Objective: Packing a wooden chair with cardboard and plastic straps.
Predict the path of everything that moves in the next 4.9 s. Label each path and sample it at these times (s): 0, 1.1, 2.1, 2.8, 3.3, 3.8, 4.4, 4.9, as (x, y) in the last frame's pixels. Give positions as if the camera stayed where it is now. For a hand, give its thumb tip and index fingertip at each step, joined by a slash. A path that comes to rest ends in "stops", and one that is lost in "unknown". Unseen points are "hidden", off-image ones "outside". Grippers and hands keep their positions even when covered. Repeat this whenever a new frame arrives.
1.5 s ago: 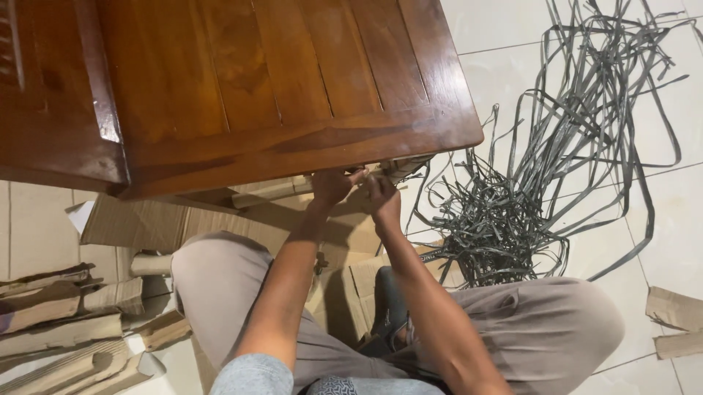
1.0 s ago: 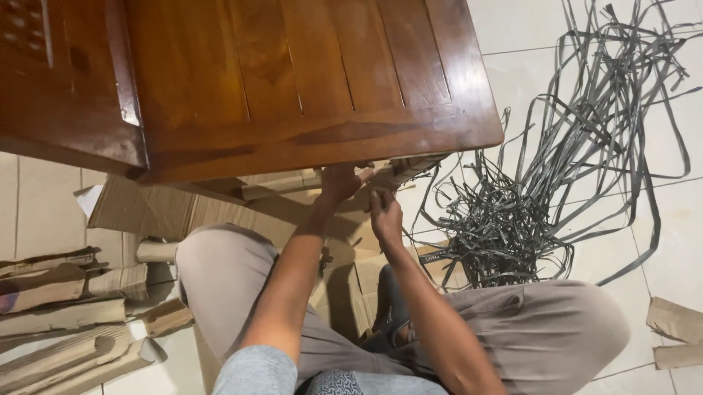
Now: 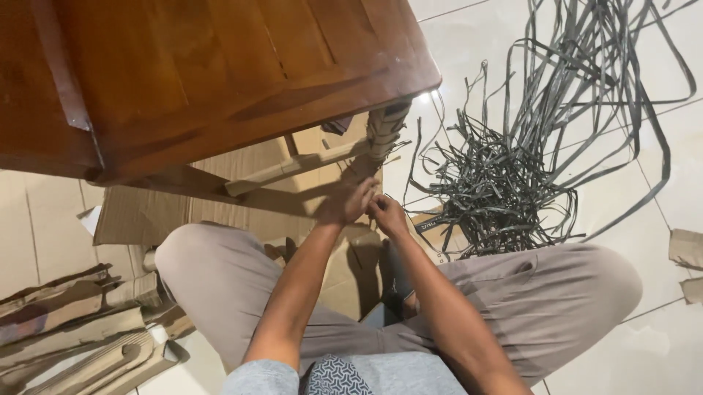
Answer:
black plastic strap: (370, 215) (371, 211) (386, 210) (373, 198) (369, 190) (360, 181) (363, 184) (356, 187)
left hand: (372, 192)/(375, 188) (370, 211)/(375, 209) (390, 187)/(389, 186) (359, 144)/(356, 141) (358, 151)/(360, 142) (359, 143)/(355, 144) (361, 134)/(348, 135) (357, 141)/(357, 138)
right hand: (368, 206)/(367, 210) (415, 216)/(415, 209) (392, 186)/(395, 189) (383, 184)/(386, 188) (381, 169)/(375, 175) (368, 140)/(371, 152) (370, 151)/(368, 163) (362, 139)/(360, 145)

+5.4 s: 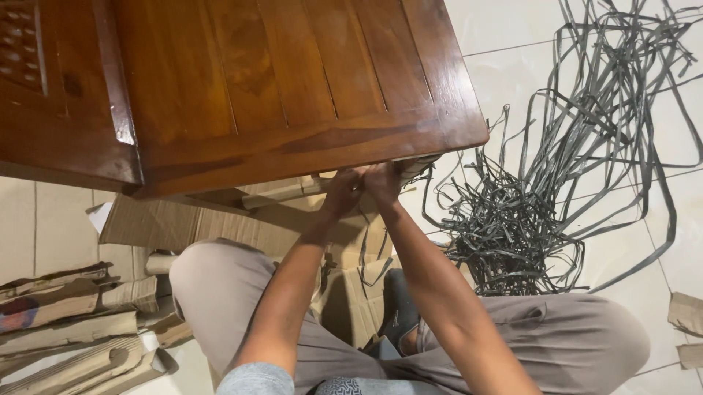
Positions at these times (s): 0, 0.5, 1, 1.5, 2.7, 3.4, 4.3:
left hand: (364, 185)/(363, 184) (364, 186)/(365, 180) (369, 174)/(367, 180) (373, 173)/(369, 172) (370, 178)/(369, 174) (377, 188)/(376, 187) (373, 185)/(375, 181)
right hand: (374, 169)/(372, 172) (369, 164)/(370, 172) (384, 191)/(379, 192) (369, 192)/(371, 191) (376, 208)/(375, 204) (379, 196)/(377, 193) (374, 196)/(374, 191)

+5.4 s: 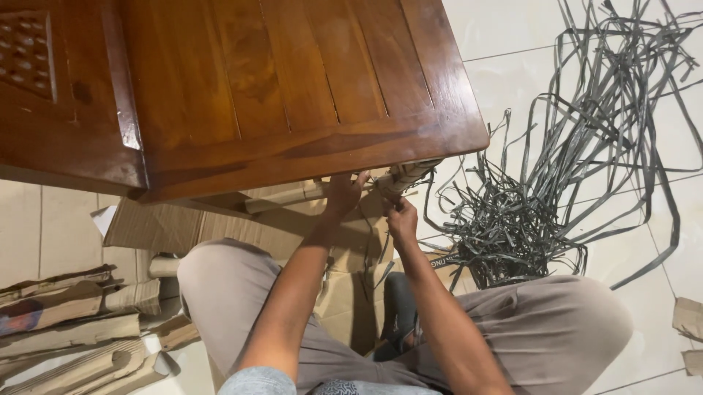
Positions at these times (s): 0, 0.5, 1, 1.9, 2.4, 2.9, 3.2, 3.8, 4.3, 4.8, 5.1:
black plastic strap: (369, 223) (366, 221) (367, 222) (365, 224) (365, 224) (367, 223) (367, 223) (369, 223) (370, 225) (370, 254) (362, 245)
left hand: (366, 174)/(362, 165) (372, 178)/(368, 175) (372, 185)/(372, 180) (373, 186)/(373, 183) (373, 182)/(368, 183) (371, 187)/(374, 182) (371, 187)/(375, 181) (371, 180)/(368, 180) (372, 178)/(372, 170) (378, 191)/(376, 192) (373, 212)/(370, 208)
right hand: (385, 202)/(386, 199) (373, 198)/(370, 191) (373, 186)/(373, 185) (374, 188)/(374, 185) (373, 192)/(372, 188) (373, 189)/(373, 184) (373, 189)/(373, 185) (377, 198)/(380, 196) (384, 213)/(383, 211) (403, 235)/(405, 231) (365, 252)/(362, 243)

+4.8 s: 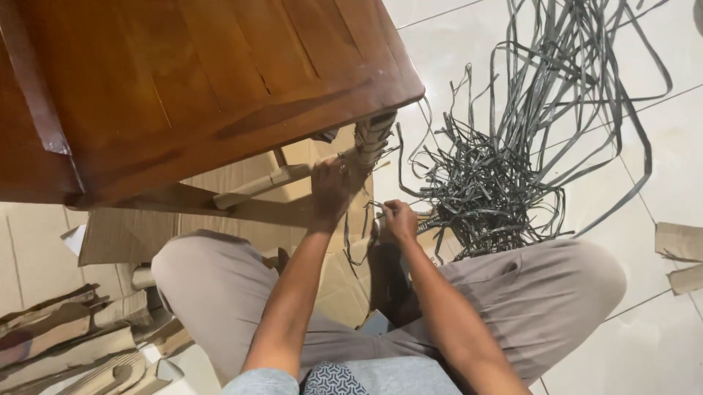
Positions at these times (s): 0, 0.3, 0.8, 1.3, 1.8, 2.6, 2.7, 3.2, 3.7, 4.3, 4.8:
black plastic strap: (350, 233) (342, 225) (336, 225) (321, 200) (317, 189) (316, 180) (315, 178) (310, 184) (307, 178) (306, 163) (310, 166)
left hand: (348, 168)/(346, 169) (347, 190)/(345, 187) (332, 204)/(333, 206) (325, 194)/(324, 193) (304, 165)/(301, 164) (310, 161)/(308, 158) (310, 164)/(308, 159) (305, 168)/(303, 165) stops
right hand: (383, 210)/(384, 205) (346, 231)/(343, 223) (333, 220)/(332, 220) (324, 205)/(327, 204) (318, 187)/(317, 183) (319, 183)/(319, 177) (316, 183)/(315, 179) (307, 200)/(310, 200) (311, 186)/(310, 190) (310, 152)/(305, 161) (326, 168)/(324, 180)

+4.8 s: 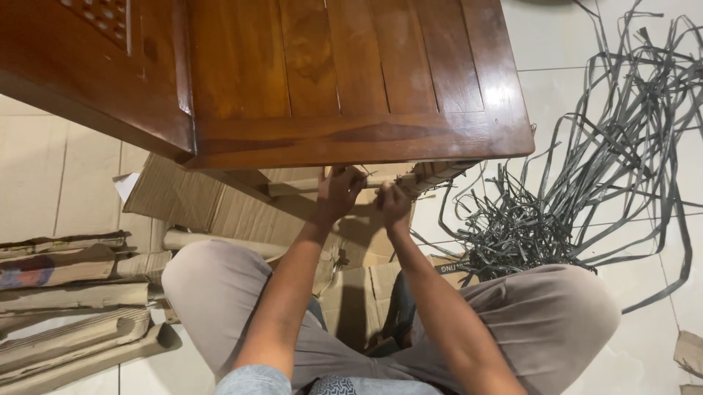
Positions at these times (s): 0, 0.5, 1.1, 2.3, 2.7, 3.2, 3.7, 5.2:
right hand: (383, 185)/(377, 196) (361, 197)/(363, 188) (363, 208)/(365, 206) (365, 196)/(363, 194) (374, 187)/(373, 187) (369, 188)/(370, 188) (370, 188)/(366, 196) (378, 191)/(376, 195)

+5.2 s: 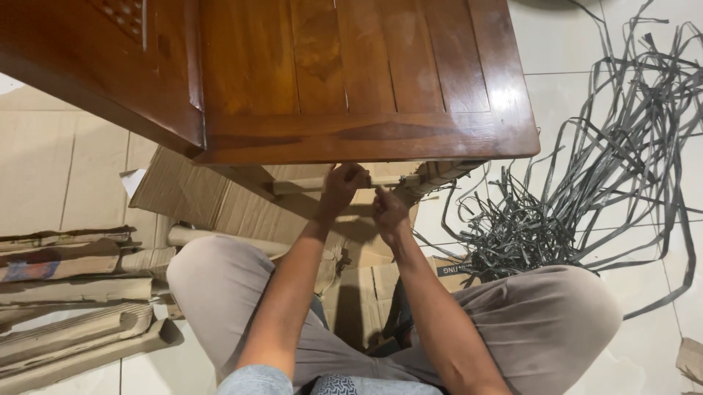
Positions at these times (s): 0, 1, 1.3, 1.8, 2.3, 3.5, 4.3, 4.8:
right hand: (382, 190)/(380, 195) (375, 182)/(376, 183) (374, 182)/(375, 181) (372, 185)/(372, 180) (369, 191)/(367, 186) (368, 195)/(367, 185) (373, 207)/(373, 206) (379, 215)/(381, 213)

